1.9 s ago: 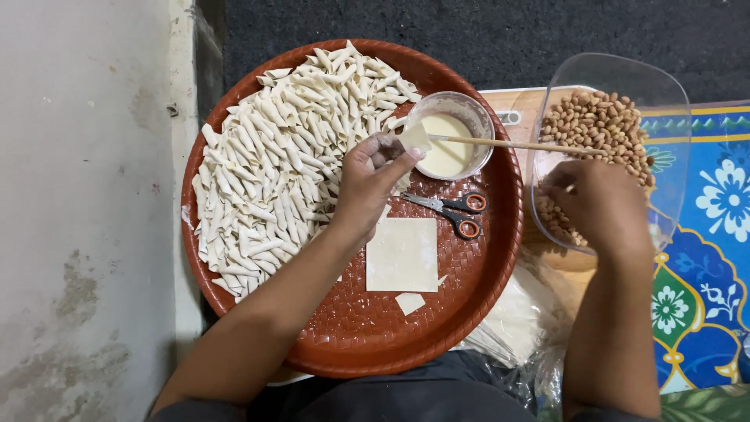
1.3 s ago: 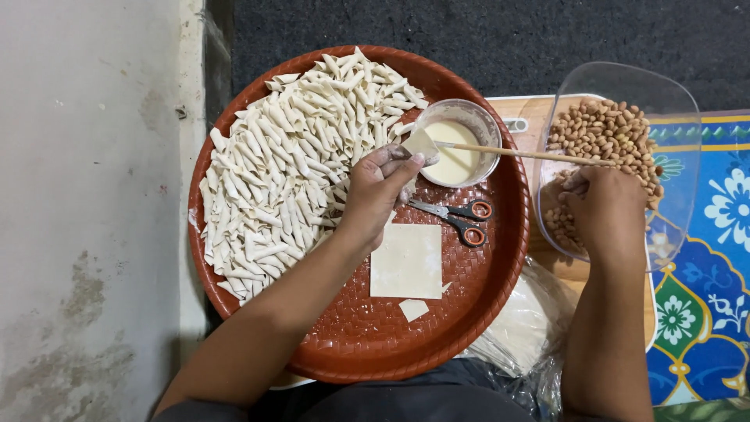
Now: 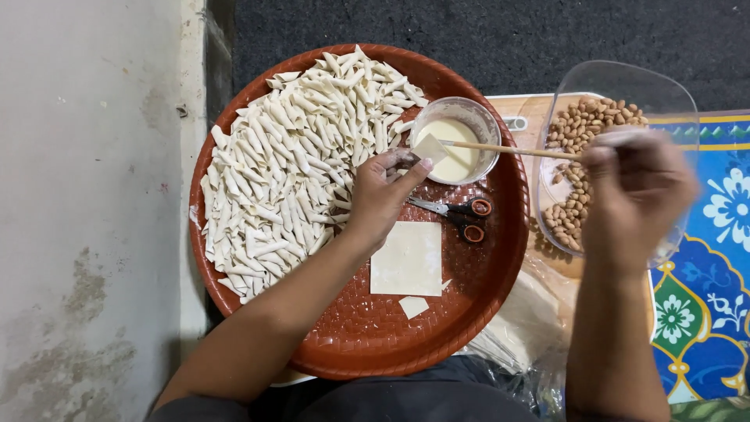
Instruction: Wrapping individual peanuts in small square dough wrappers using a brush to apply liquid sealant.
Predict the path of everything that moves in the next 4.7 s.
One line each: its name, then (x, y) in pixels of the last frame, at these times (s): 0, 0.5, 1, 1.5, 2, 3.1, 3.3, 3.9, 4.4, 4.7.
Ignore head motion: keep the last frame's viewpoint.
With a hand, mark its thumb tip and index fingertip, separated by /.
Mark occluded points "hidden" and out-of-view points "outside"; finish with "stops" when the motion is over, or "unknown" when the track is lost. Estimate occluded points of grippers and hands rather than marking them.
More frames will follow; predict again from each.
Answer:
small square dough wrapper: (430, 150) (433, 152) (446, 164) (446, 165) (448, 167) (448, 168) (447, 169) (449, 174) stops
peanut: (589, 148) (467, 168) (449, 175) hidden hidden hidden hidden hidden hidden hidden
left hand: (428, 167)/(426, 161) (440, 166)/(428, 167) (441, 179)/(435, 178) (437, 178)/(435, 179) (438, 177)/(435, 178) (442, 176)/(437, 181) (442, 173)/(440, 181) (448, 182)/(441, 196) (445, 190)/(437, 191) (444, 189)/(440, 192)
right hand: (588, 150)/(606, 145) (467, 178)/(475, 167) (459, 177)/(460, 176) (458, 177)/(456, 180) (460, 173)/(461, 182) (465, 174)/(466, 180) (466, 176)/(464, 179) (471, 175)/(469, 180) (468, 179)/(469, 188) (468, 180)/(468, 187)

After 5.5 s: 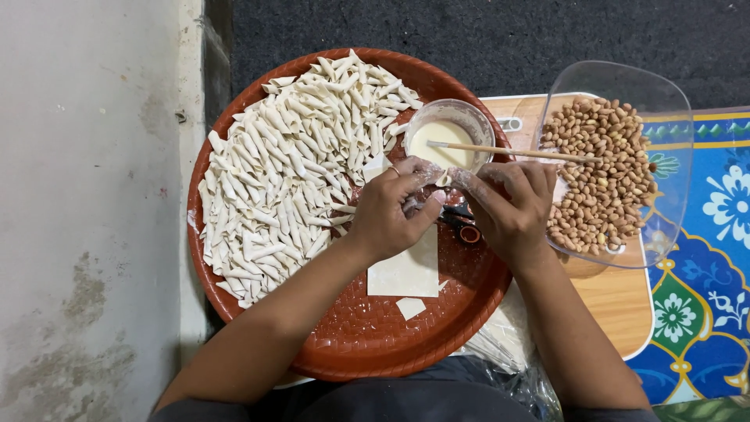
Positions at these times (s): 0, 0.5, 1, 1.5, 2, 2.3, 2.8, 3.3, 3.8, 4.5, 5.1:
small square dough wrapper: (443, 179) (446, 177) (447, 177) (448, 178) (446, 182) (443, 182) (329, 109) (306, 99) hidden hidden hidden
left hand: (443, 196)/(432, 193) (436, 194)/(431, 191) (435, 195)/(433, 180) (441, 191)/(433, 185) (444, 193)/(428, 189) (444, 189)/(424, 185) (335, 110)/(317, 112) (297, 112)/(290, 104) (374, 191)/(367, 174) (364, 181)/(373, 165) (375, 167)/(369, 162)
right hand: (465, 177)/(468, 182) (461, 174)/(468, 181) (455, 179)/(466, 178) (457, 186)/(453, 179) (467, 202)/(447, 186) (462, 209)/(437, 166) (537, 169)/(581, 138) (535, 168)/(596, 126) (533, 167)/(627, 136) (508, 155)/(501, 153) (508, 160)/(503, 156)

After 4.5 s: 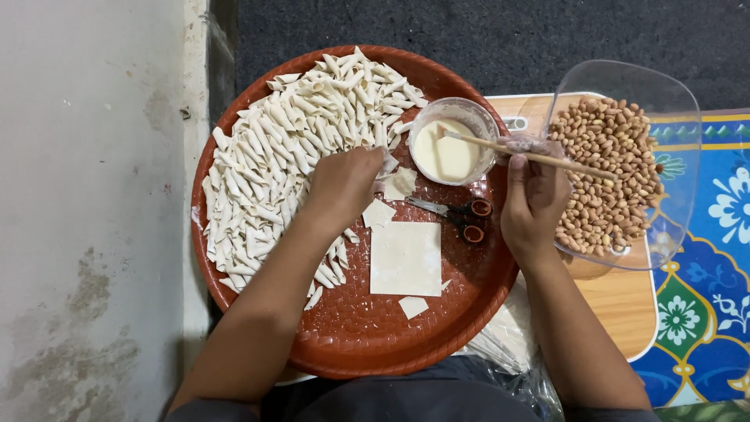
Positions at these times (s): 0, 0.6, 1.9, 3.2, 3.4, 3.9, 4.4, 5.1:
small square dough wrapper: (388, 165) (391, 155) (419, 144) (416, 141) (415, 139) (411, 138) (413, 136) (420, 142)
wooden-handled brush: (525, 154) (525, 157) (523, 194) (535, 213) (510, 205) (527, 213) (524, 131) (524, 131)
left hand: (368, 179)/(377, 163) (379, 164)/(374, 160) (408, 158)/(406, 153) (403, 148)/(400, 146) (407, 149)/(403, 146) (398, 144)/(395, 143) (405, 154)/(399, 142) (417, 160)/(401, 146)
right hand: (514, 153)/(507, 151) (514, 158)/(509, 154) (499, 181)/(524, 187) (511, 190)/(534, 202) (493, 189)/(516, 200) (502, 188)/(526, 196) (577, 170)/(577, 144) (592, 175)/(593, 173)

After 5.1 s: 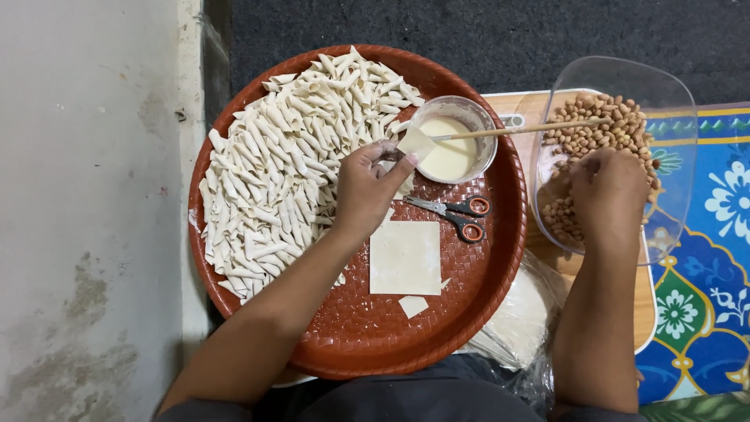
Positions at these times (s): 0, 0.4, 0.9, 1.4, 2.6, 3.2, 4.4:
small square dough wrapper: (415, 144) (425, 149) (435, 161) (437, 164) (449, 168) (431, 157) (444, 163)
peanut: hidden (604, 131) (458, 169) (451, 178) hidden hidden hidden
left hand: (412, 161)/(396, 147) (418, 165)/(406, 158) (426, 171)/(420, 167) (427, 172)/(421, 171) (438, 179)/(435, 175) (422, 165)/(421, 162) (436, 173)/(432, 172)
right hand: (586, 173)/(587, 171) (602, 129)/(609, 137) (455, 168)/(471, 170) (447, 179)/(458, 178) (448, 179)/(457, 184) (616, 147)/(630, 142) (455, 173)/(458, 179)

